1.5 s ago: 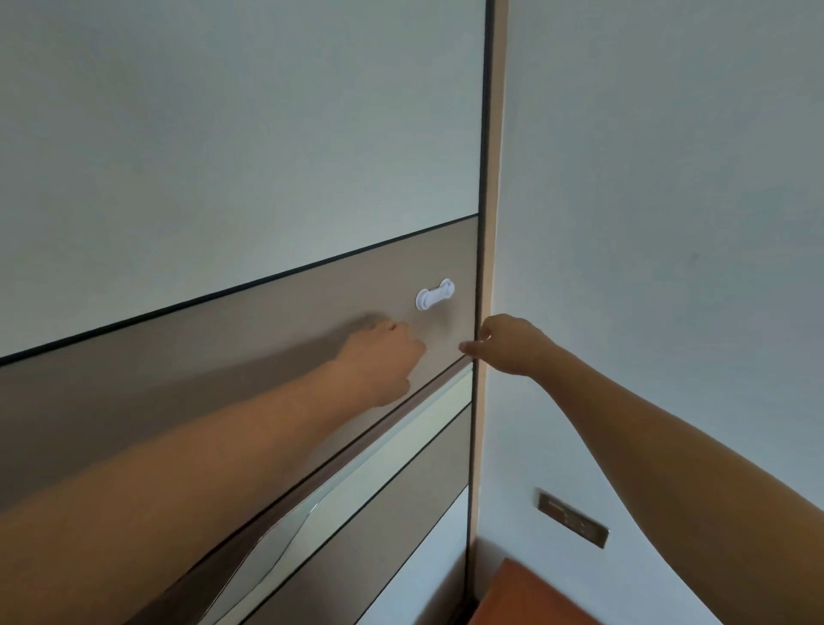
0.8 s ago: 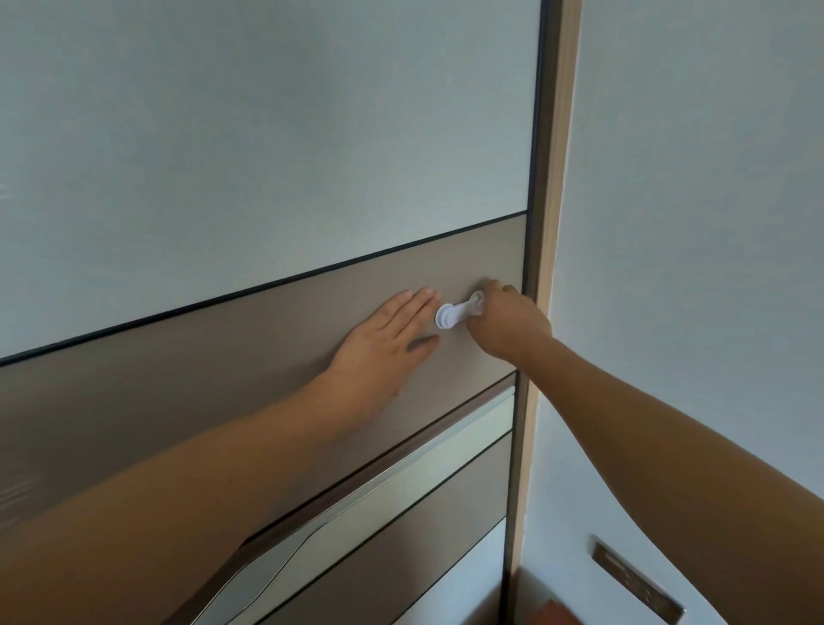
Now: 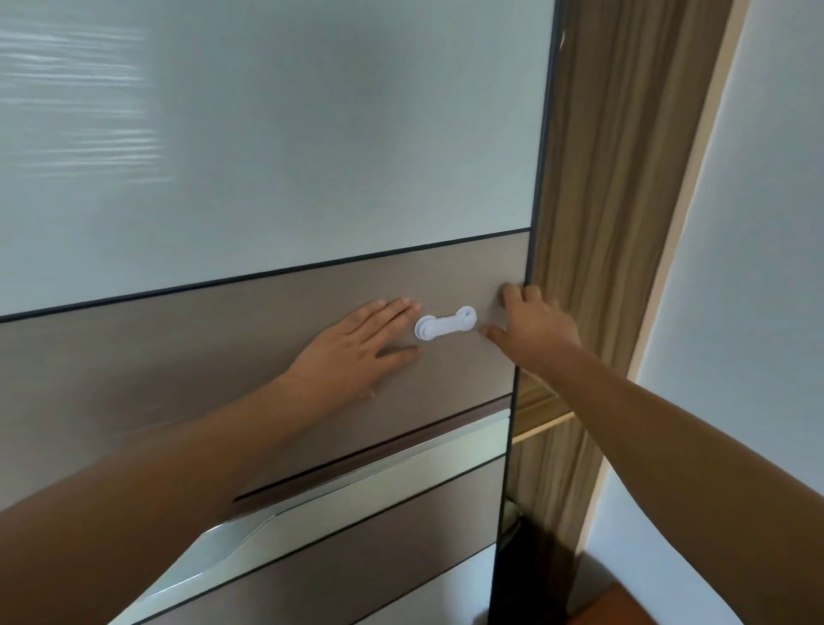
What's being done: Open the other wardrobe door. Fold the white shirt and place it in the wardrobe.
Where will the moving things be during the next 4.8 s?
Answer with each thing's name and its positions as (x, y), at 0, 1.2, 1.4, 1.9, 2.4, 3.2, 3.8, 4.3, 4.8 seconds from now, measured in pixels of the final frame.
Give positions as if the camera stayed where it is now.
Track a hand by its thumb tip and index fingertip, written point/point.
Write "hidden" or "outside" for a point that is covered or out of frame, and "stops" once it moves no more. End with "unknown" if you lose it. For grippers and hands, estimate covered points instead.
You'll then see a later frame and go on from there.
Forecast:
sliding wardrobe door: (238, 341) outside outside outside outside outside outside hidden hidden
left hand: (359, 389)/(409, 338) outside outside outside outside unknown
right hand: (482, 325)/(505, 295) (188, 431)/(173, 395) (154, 445)/(126, 407) (181, 466)/(139, 421) (78, 577)/(124, 557) unknown

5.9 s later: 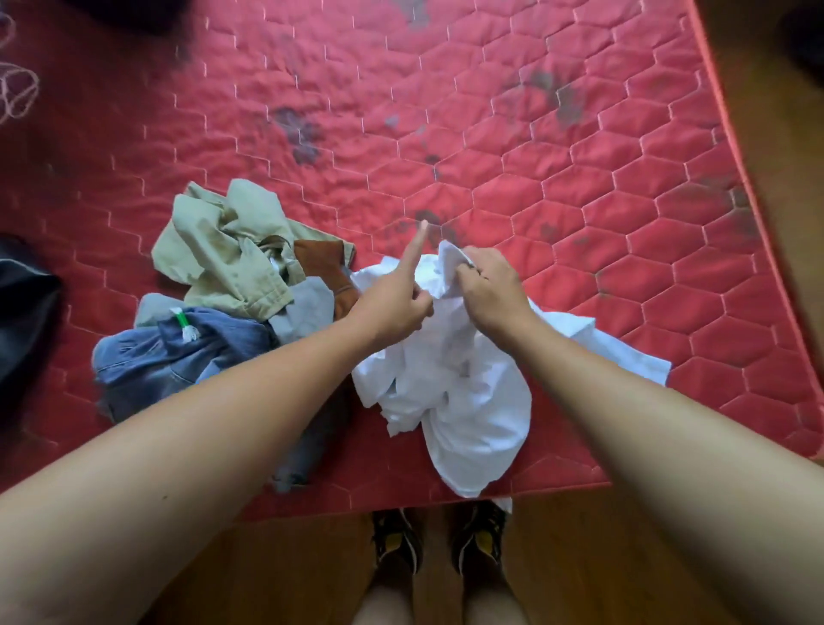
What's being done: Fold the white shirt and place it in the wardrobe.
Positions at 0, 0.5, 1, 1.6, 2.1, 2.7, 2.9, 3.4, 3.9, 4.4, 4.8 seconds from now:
white button-up shirt: (457, 367) (499, 304) (451, 74) outside hidden hidden hidden (758, 322) (588, 278) (525, 278) (511, 291)

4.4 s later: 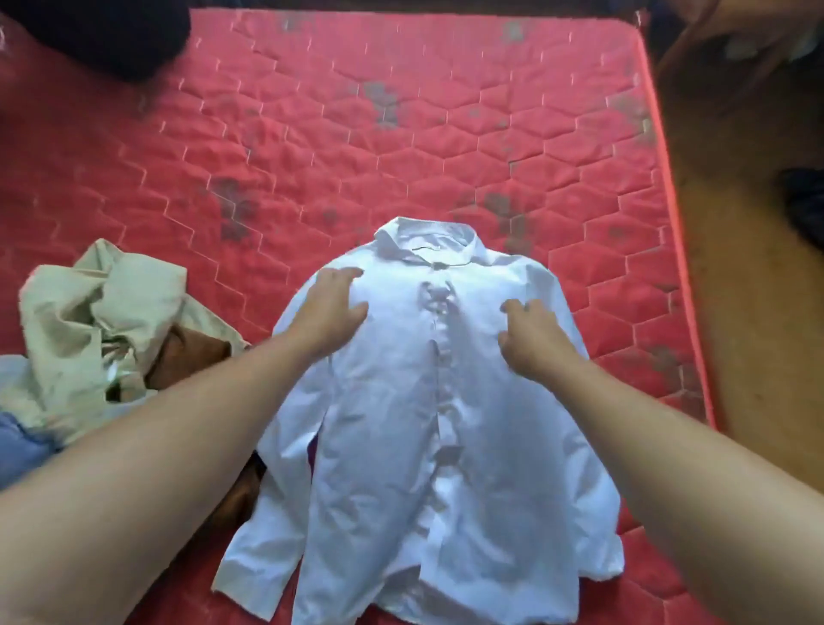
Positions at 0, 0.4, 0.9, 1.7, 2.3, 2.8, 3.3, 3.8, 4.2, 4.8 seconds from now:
white button-up shirt: (438, 419) (436, 414) (422, 412) (427, 420) (427, 428) (426, 434) (425, 429) (433, 424) (421, 429) (409, 424)
left hand: (361, 310)/(355, 278) (395, 400)/(387, 364) (389, 346)/(380, 314) (374, 475)/(375, 437) (363, 618)/(362, 545) (336, 586)/(329, 540) (426, 514)/(412, 470) (553, 451)/(542, 434) (466, 475)/(477, 457) (457, 487)/(454, 466)
right hand: (512, 333)/(508, 310) (469, 387)/(480, 348) (457, 343)/(466, 308) (471, 479)/(477, 442) (498, 559)/(501, 509) (550, 555)/(559, 503) (546, 473)/(563, 443) (596, 439)/(593, 434) (489, 503)/(489, 502) (552, 515)/(576, 479)

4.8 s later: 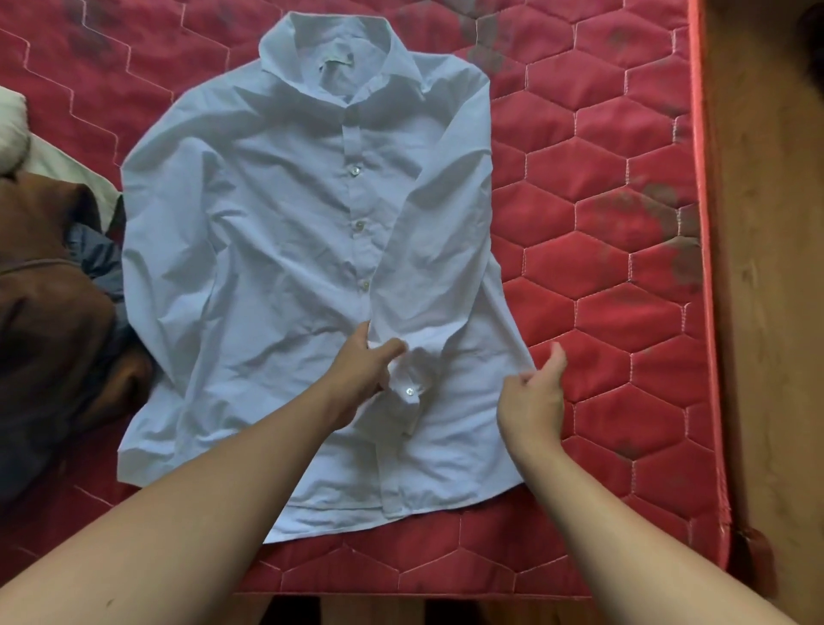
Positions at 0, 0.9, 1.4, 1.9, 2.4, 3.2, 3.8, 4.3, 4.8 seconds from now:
white button-up shirt: (341, 283) (360, 299) (377, 287) (375, 277) (375, 282) (355, 291) (361, 296) (367, 289) (353, 293)
left hand: (402, 354)/(401, 333) (404, 245)/(420, 210) (433, 178)/(446, 160) (423, 172)/(439, 147) (429, 211)/(410, 202) (415, 356)/(421, 340) (436, 419)/(426, 405) (180, 364)/(141, 340) (175, 331)/(176, 338)
right hand: (518, 379)/(549, 340) (505, 281)/(516, 259) (453, 228)/(457, 188) (457, 199)/(460, 200) (537, 163)/(496, 185) (486, 330)/(493, 329) (497, 423)/(508, 412) (364, 418)/(358, 358) (215, 334)/(210, 311)

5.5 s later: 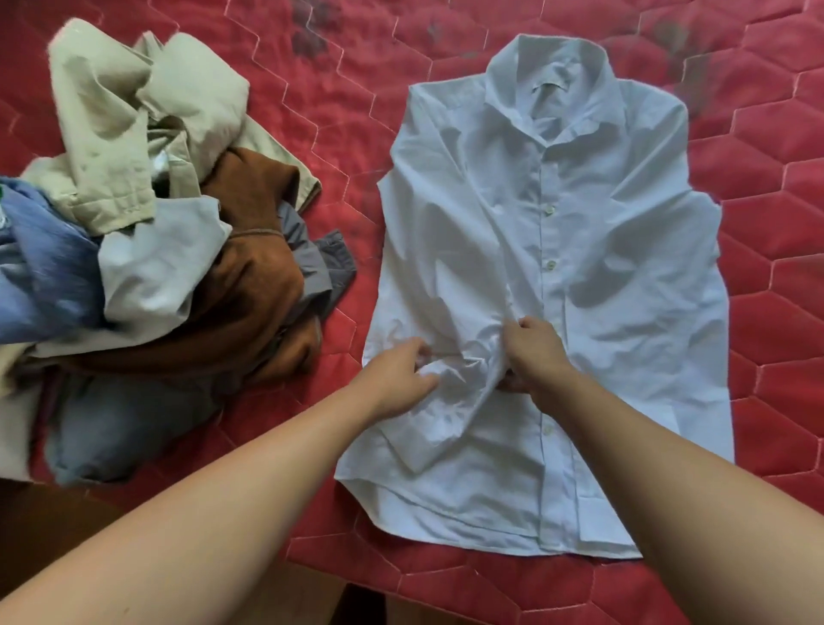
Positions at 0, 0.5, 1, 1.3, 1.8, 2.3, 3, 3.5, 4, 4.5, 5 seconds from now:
white button-up shirt: (541, 303) (548, 309) (544, 293) (533, 302) (538, 298) (541, 324) (571, 333) (589, 242) (552, 192) (531, 206) (537, 197)
left hand: (435, 374)/(429, 350) (470, 369)/(465, 373) (413, 210)/(410, 182) (385, 203)/(375, 180) (481, 338)/(473, 282) (496, 502)/(497, 439) (472, 479)/(483, 477) (490, 209)/(506, 199) (514, 184)/(524, 132) (444, 269)/(421, 223) (401, 185)/(401, 143)
right hand: (499, 321)/(495, 337) (521, 370)/(535, 364) (449, 248)/(427, 203) (441, 237)/(436, 205) (584, 330)/(586, 293) (583, 460)/(595, 400) (684, 517)/(666, 500) (737, 215)/(743, 223) (600, 215)/(602, 175) (586, 294)/(598, 252) (656, 195)/(711, 141)

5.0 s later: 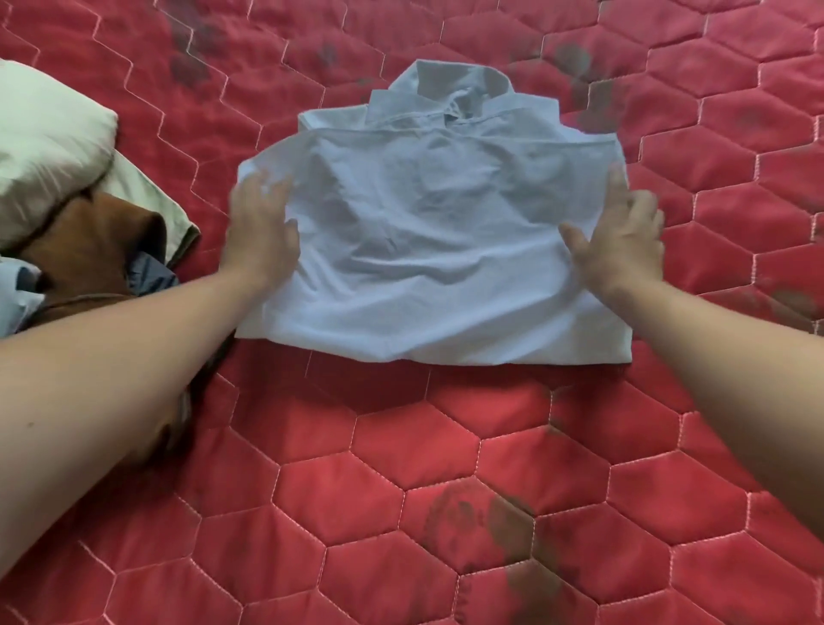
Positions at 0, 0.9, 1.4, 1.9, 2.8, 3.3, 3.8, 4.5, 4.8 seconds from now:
white button-up shirt: (438, 232) (439, 185) (440, 187) (440, 333) (456, 329) (448, 331) (444, 321) (443, 324) (443, 328)
left hand: (284, 223)/(280, 176) (399, 209)/(397, 156) (317, 297)/(335, 271) (329, 448)/(355, 435) (335, 187)/(305, 179) (414, 309)/(414, 254) (423, 279)/(423, 230) (334, 357)/(329, 305) (316, 333)/(264, 278)
right hand: (564, 226)/(614, 167) (488, 207)/(505, 163) (533, 322)/(518, 299) (541, 455)/(523, 438) (588, 199)/(627, 215) (467, 294)/(478, 244) (455, 272)/(470, 222) (535, 378)/(552, 325) (505, 371)/(532, 308)

